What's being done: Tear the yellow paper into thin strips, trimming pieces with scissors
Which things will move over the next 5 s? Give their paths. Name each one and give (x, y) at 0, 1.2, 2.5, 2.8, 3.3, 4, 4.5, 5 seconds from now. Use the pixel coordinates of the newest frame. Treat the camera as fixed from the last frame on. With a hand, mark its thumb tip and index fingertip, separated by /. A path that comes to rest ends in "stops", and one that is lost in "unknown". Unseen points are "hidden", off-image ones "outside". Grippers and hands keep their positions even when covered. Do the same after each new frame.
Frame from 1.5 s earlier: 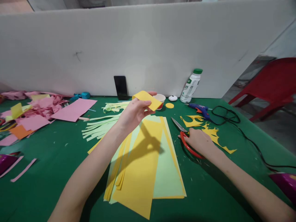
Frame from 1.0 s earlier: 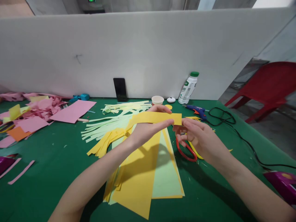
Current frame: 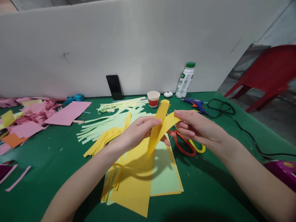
yellow paper strip: (160, 125) (160, 169) (152, 163) (154, 165) (155, 161) (155, 160) (152, 152) (152, 151)
left hand: (166, 120)/(172, 131) (151, 144)/(145, 160) (145, 139)/(140, 150) (148, 142)/(142, 156) (148, 144)/(142, 156) (148, 144)/(142, 157) (146, 140)/(142, 152) (148, 142)/(143, 155)
right hand: (171, 111)/(180, 122) (152, 126)/(160, 130) (147, 136)/(155, 143) (149, 133)/(157, 141) (150, 134)/(155, 142) (150, 135)/(156, 143) (150, 135)/(157, 142) (152, 132)/(158, 141)

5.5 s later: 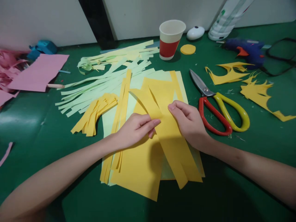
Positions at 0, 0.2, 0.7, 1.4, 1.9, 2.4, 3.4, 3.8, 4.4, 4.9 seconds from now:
yellow paper strip: (169, 131) (168, 130) (167, 128) (167, 125) (165, 123) (163, 116) (159, 107) (154, 102) (148, 95) (147, 95)
yellow paper strip: hidden hidden hidden hidden hidden hidden hidden hidden (171, 101) (165, 95)
left hand: (161, 122)/(151, 138) (160, 120)/(151, 136) (159, 117)/(151, 134) (161, 122)/(152, 137) (162, 122)/(151, 136) (159, 116)/(149, 132) (159, 118)/(151, 133) (156, 112)/(148, 128) (155, 112)/(145, 129) (154, 111)/(144, 128)
right hand: (168, 105)/(178, 118) (170, 103)/(177, 118) (171, 102)/(177, 117) (171, 104)/(179, 118) (168, 107)/(182, 121) (168, 107)/(180, 120) (170, 102)/(175, 116) (165, 108)/(176, 121) (171, 103)/(175, 117) (163, 112)/(172, 126)

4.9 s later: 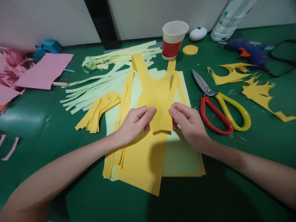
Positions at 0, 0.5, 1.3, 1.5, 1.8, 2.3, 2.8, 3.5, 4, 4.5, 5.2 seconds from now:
yellow paper strip: (150, 93) (145, 87) (132, 72) (153, 100) hidden hidden hidden hidden hidden hidden hidden
yellow paper strip: (168, 93) (180, 89) (132, 182) stops
left hand: (157, 109)/(147, 125) (158, 109)/(149, 127) (147, 93)/(147, 115) (173, 132)/(161, 159) unknown
right hand: (166, 109)/(174, 123) (170, 102)/(176, 117) (153, 149)/(163, 170) (194, 74)/(164, 107) unknown

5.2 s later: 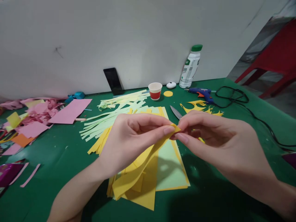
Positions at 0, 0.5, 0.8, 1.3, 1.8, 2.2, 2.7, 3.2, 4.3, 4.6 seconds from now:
yellow paper strip: (141, 165) (140, 166) (139, 167) (133, 179) (138, 164) (155, 146) (152, 147) (162, 156) (165, 154) (162, 159)
left hand: (174, 129)/(180, 130) (179, 136)/(181, 139) (179, 133)/(186, 141) (184, 154)/(190, 171) (182, 152)/(184, 164) (158, 151)/(158, 160) (156, 153)/(155, 158) (163, 162)/(159, 166) (163, 159)/(160, 167) (164, 160)/(164, 171)
right hand: (174, 133)/(176, 136) (178, 125)/(183, 130) (180, 121)/(183, 128) (170, 145)/(186, 157) (186, 138)/(205, 147) (201, 121)/(215, 135) (200, 120)/(214, 133) (175, 153)/(174, 153) (172, 159)/(182, 169) (162, 165)/(174, 180)

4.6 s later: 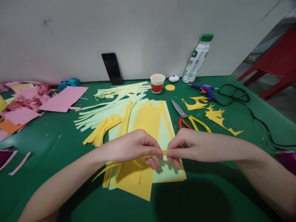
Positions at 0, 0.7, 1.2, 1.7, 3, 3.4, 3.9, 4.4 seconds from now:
yellow paper strip: (165, 153) (167, 145) (170, 146) (170, 148) (171, 145) (169, 144) (173, 138) (168, 140)
left hand: (167, 154)/(165, 166) (168, 157)/(151, 162) (169, 151)/(161, 162) (166, 148)/(162, 165) (161, 149)/(162, 153) (161, 146)/(162, 149) (155, 136)/(155, 139) (161, 136)/(161, 142)
right hand: (165, 159)/(176, 174) (171, 150)/(184, 168) (173, 151)/(191, 171) (174, 150)/(188, 169) (172, 150)/(175, 157) (162, 150)/(171, 169) (173, 145)/(180, 165) (161, 142)/(170, 161)

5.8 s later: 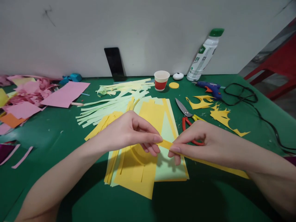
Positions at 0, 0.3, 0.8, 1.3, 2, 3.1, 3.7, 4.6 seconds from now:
yellow paper strip: (199, 160) (201, 162) (166, 142) (167, 133) (167, 133) (181, 170) (154, 170) (154, 161)
left hand: (164, 142)/(167, 148) (168, 136)/(170, 140) (161, 143)/(166, 147) (150, 123)/(154, 125) (157, 130)/(160, 135) (158, 130)/(149, 141) (146, 107)/(138, 117) (154, 127)/(143, 143)
right hand: (170, 152)/(175, 169) (170, 148)/(177, 166) (170, 144)/(183, 161) (172, 138)/(179, 151) (172, 138)/(182, 153) (151, 127)/(143, 148) (138, 121)/(134, 136) (143, 133)/(140, 145)

